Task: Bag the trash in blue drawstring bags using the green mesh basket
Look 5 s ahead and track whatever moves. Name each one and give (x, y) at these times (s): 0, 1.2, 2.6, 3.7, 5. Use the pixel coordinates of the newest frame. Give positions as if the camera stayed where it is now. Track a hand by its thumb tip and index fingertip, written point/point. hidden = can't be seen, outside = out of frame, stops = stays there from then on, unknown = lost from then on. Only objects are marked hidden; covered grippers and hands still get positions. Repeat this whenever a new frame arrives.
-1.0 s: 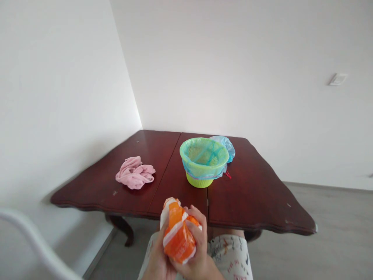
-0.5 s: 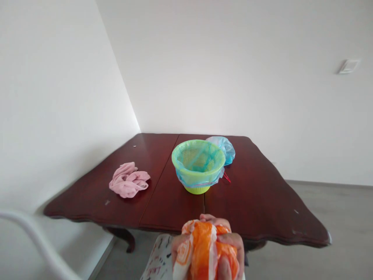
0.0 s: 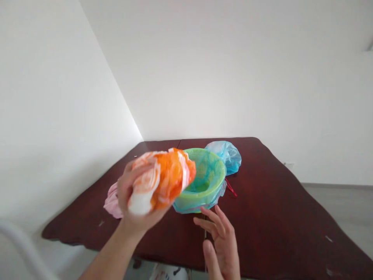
crumpled orange and white plastic wrapper: (162, 179) (206, 183) stops
green mesh basket: (199, 180) (199, 181) (198, 190) stops
blue drawstring bag: (203, 177) (197, 182) (203, 168) (199, 172) (196, 175)
left hand: (178, 175)/(160, 150) (171, 193)/(171, 191) (170, 144)/(170, 154) (166, 172)/(163, 170) (151, 159)/(154, 155)
right hand: (207, 238)/(216, 208) (217, 203)/(213, 198) (231, 152)/(234, 160) (251, 159)/(244, 158) (252, 160)/(272, 132)

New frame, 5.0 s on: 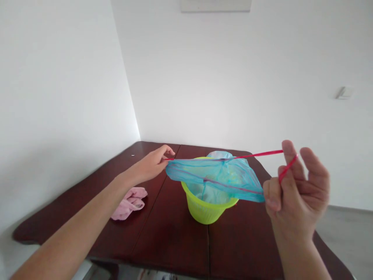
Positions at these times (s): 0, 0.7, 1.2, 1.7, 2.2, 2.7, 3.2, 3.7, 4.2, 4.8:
blue drawstring bag: (216, 179) (209, 159) (204, 157) (194, 153) (191, 150) (202, 156) (196, 158) (196, 164) (196, 170) (196, 170)
left hand: (169, 160)/(171, 157) (156, 125)/(192, 139) (168, 128)/(181, 149) (161, 131)/(154, 115) (162, 135)/(147, 119) (167, 139)/(155, 116) (165, 132)/(172, 130) unknown
right hand: (282, 168)/(304, 150) (277, 152)/(267, 135) (259, 152)/(253, 130) (245, 145)/(254, 132) (238, 148)/(267, 137) (265, 152)/(261, 134) (246, 148)/(250, 133) unknown

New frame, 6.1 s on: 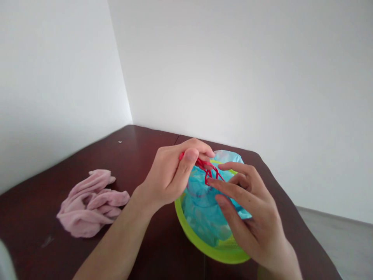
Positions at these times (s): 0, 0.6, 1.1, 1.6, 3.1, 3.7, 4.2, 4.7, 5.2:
blue drawstring bag: (213, 210) (214, 210) (214, 211) (221, 206) (215, 215) (217, 220) (221, 211) (226, 220) (233, 236)
left hand: (200, 147)/(209, 157) (199, 129)/(215, 160) (217, 144)/(212, 170) (201, 132)/(193, 163) (223, 154)/(232, 172) (239, 177)/(239, 164) (223, 153)/(242, 163) (227, 178)/(247, 191) (245, 220)/(288, 192)
right hand: (220, 197)/(207, 184) (225, 182)/(225, 190) (225, 181)/(224, 196) (259, 165)/(248, 180) (222, 180)/(222, 183) (235, 174)/(231, 181) unknown

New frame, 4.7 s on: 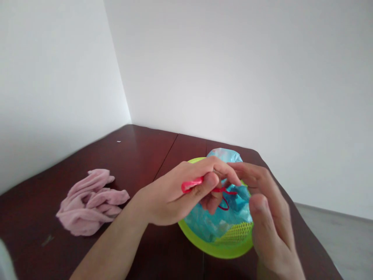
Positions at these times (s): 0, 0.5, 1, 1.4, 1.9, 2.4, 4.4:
green mesh basket: (217, 215) (217, 215) (217, 215) (217, 215) (213, 217) (206, 206) (217, 230)
blue drawstring bag: (219, 215) (225, 230) (228, 199) (216, 205) (250, 163) (195, 139) (195, 166)
pink cloth: (91, 203) (91, 203) (91, 203) (91, 203) (91, 203) (91, 203) (290, 198)
left hand: (218, 174)/(239, 187) (235, 214)/(277, 186) (217, 184)/(242, 172) (228, 187)/(223, 184) (211, 208)/(215, 149) (188, 189)/(196, 162) (210, 278)/(187, 200)
right hand: (244, 193)/(230, 167) (226, 192)/(217, 183) (268, 149)/(253, 157) (212, 195)/(210, 182) (254, 154)/(287, 130) (207, 130)/(207, 129) (250, 197)/(268, 173)

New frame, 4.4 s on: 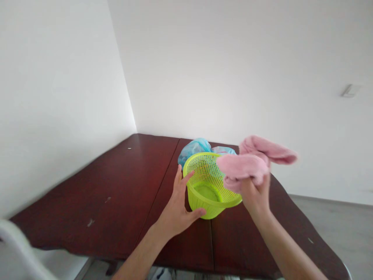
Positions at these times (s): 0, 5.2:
pink cloth: (252, 162) (139, 177)
left hand: (208, 213)/(191, 173) (209, 152)/(210, 151)
right hand: (229, 164)/(238, 149) (212, 150)/(213, 150)

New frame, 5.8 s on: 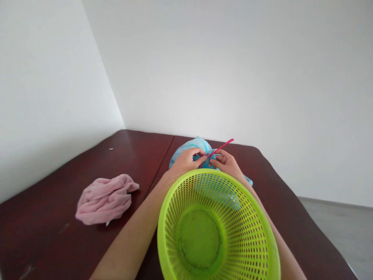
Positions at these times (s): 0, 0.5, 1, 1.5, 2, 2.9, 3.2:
blue drawstring bag: (214, 164) (207, 161) (214, 161) (205, 162) (217, 161) (203, 158) (213, 157)
left hand: (207, 158)/(205, 159) (195, 143)/(191, 148) (197, 149)/(189, 145) (196, 142)/(189, 146) (181, 154)/(183, 149) (194, 139)/(194, 140) (195, 140)/(192, 146)
right hand: (208, 160)/(211, 154) (221, 152)/(225, 153) (252, 143)/(246, 150) (214, 164)/(218, 169) unknown

